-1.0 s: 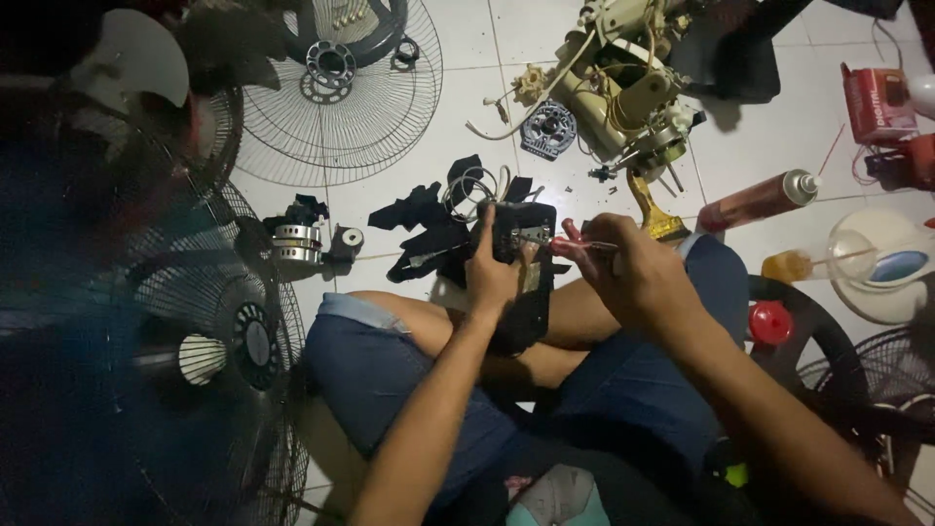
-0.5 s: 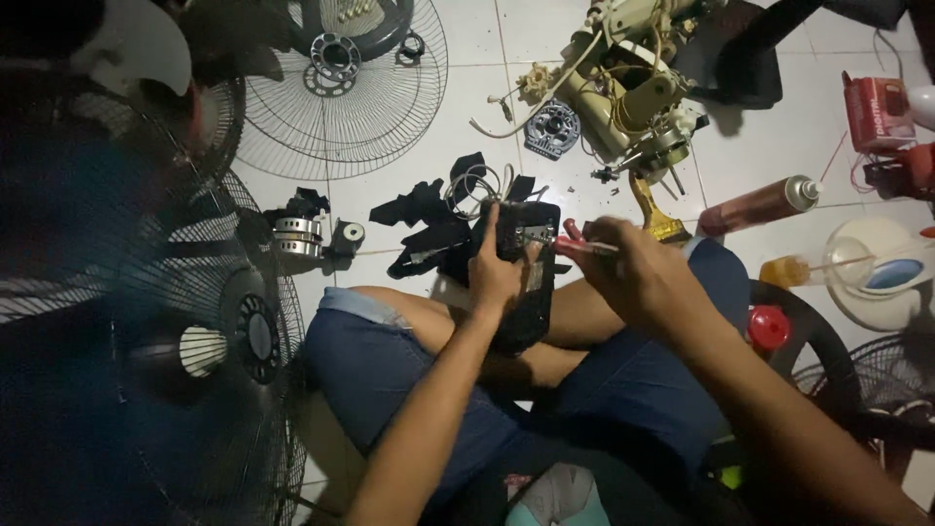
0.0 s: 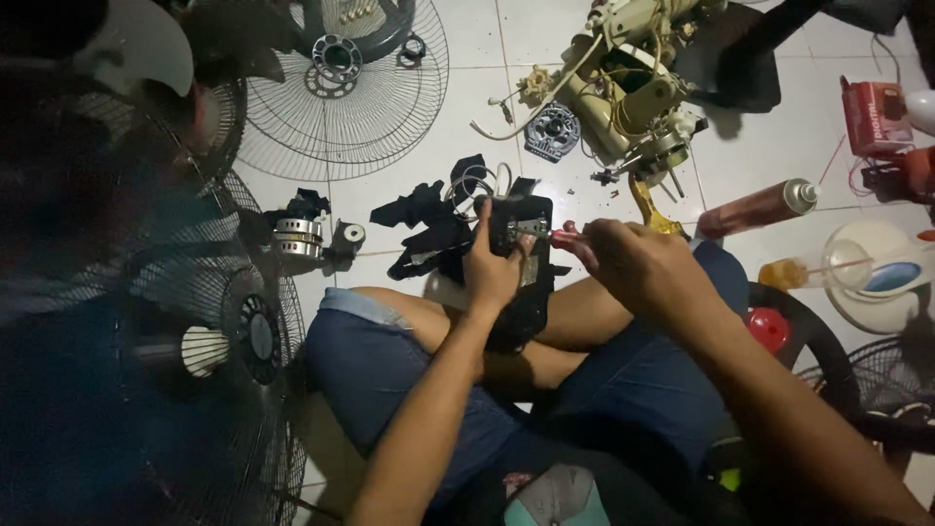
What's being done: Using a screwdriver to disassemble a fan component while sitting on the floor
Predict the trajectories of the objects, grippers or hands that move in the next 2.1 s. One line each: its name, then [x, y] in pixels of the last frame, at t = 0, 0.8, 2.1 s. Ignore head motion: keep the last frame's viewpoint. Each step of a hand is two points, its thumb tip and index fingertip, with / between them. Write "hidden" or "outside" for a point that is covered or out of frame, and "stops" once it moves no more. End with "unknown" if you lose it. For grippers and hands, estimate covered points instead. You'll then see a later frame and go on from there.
black fan housing with switch: [524, 259] [505, 244] [499, 242]
left hand: [531, 235]/[490, 199] [527, 235]/[480, 188] [515, 237]/[472, 189]

